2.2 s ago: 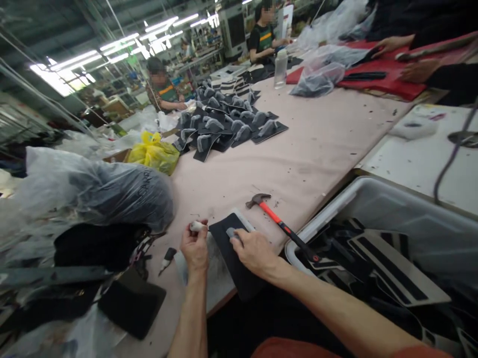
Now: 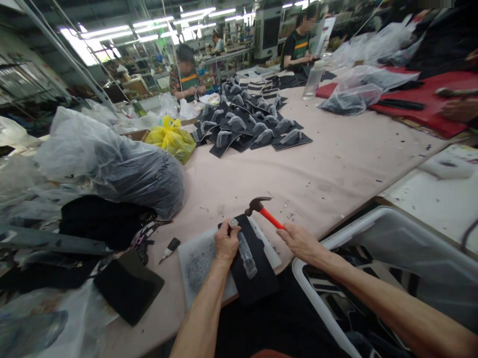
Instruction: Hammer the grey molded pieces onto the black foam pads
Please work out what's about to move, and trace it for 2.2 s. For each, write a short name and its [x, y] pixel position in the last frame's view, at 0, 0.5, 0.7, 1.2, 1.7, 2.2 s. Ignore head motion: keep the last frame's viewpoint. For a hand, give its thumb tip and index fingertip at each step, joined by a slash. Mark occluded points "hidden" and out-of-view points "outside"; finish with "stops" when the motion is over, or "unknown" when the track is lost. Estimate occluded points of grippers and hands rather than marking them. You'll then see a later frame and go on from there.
red-handled claw hammer: [278, 225] [287, 232] stops
black foam pad with grey piece: [251, 260] [250, 259] [240, 251] [252, 262] [251, 268] [251, 266]
small white punch tool: [232, 225] [226, 221] [208, 215] [215, 222] [228, 224] [232, 225]
left hand: [238, 226]/[237, 221] [236, 221]/[229, 219] [217, 213]/[209, 215] [222, 223]/[217, 219] [233, 225]/[231, 222] [238, 228]/[236, 224]
right hand: [279, 230]/[283, 238] [252, 267]/[243, 263] [249, 255]/[246, 250] [241, 243]/[246, 232] [238, 248]/[241, 240] [258, 236]/[259, 227]

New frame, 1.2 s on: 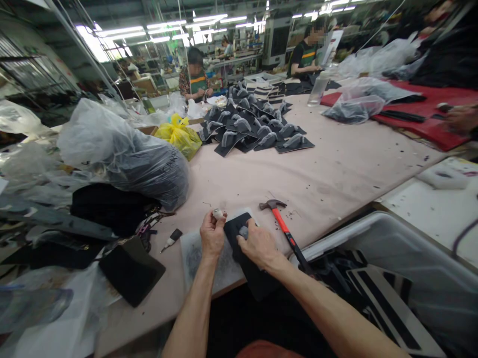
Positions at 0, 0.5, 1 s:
small white punch tool: [218, 214] [230, 218] [234, 219]
left hand: [225, 215]/[220, 212] [235, 219]/[233, 216] [239, 222]/[238, 219]
right hand: [242, 235]/[247, 226] [239, 240]/[242, 234] [258, 230]/[259, 222]

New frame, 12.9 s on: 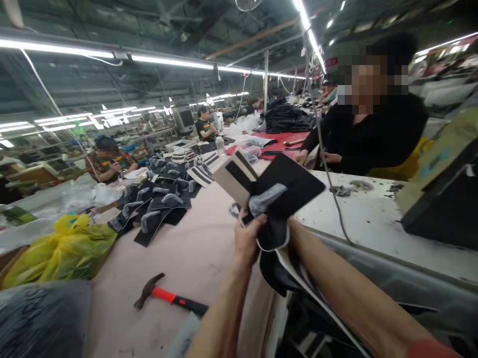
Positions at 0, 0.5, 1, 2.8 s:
bunch of black and striped pads: [273, 204] [229, 232] [234, 237] [232, 230]
black foam pad with grey piece: hidden [153, 220] [155, 215] [165, 186]
left hand: [263, 218]/[257, 208] [216, 236]/[216, 235] [156, 221]/[148, 220] [168, 212]/[177, 203]

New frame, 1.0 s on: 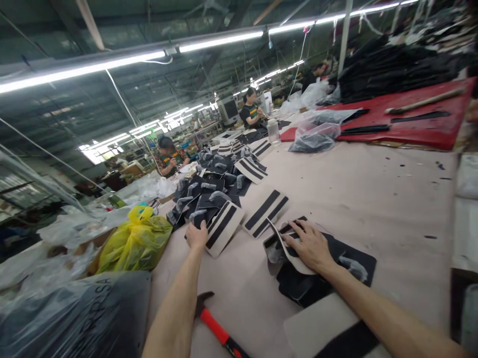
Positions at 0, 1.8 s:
bunch of black and striped pads: [310, 266] [303, 252]
black foam pad with grey piece: [202, 217] [211, 182]
left hand: [203, 223]/[195, 220] [215, 210]/[224, 200]
right hand: [287, 235]/[289, 223] [296, 240]/[293, 229]

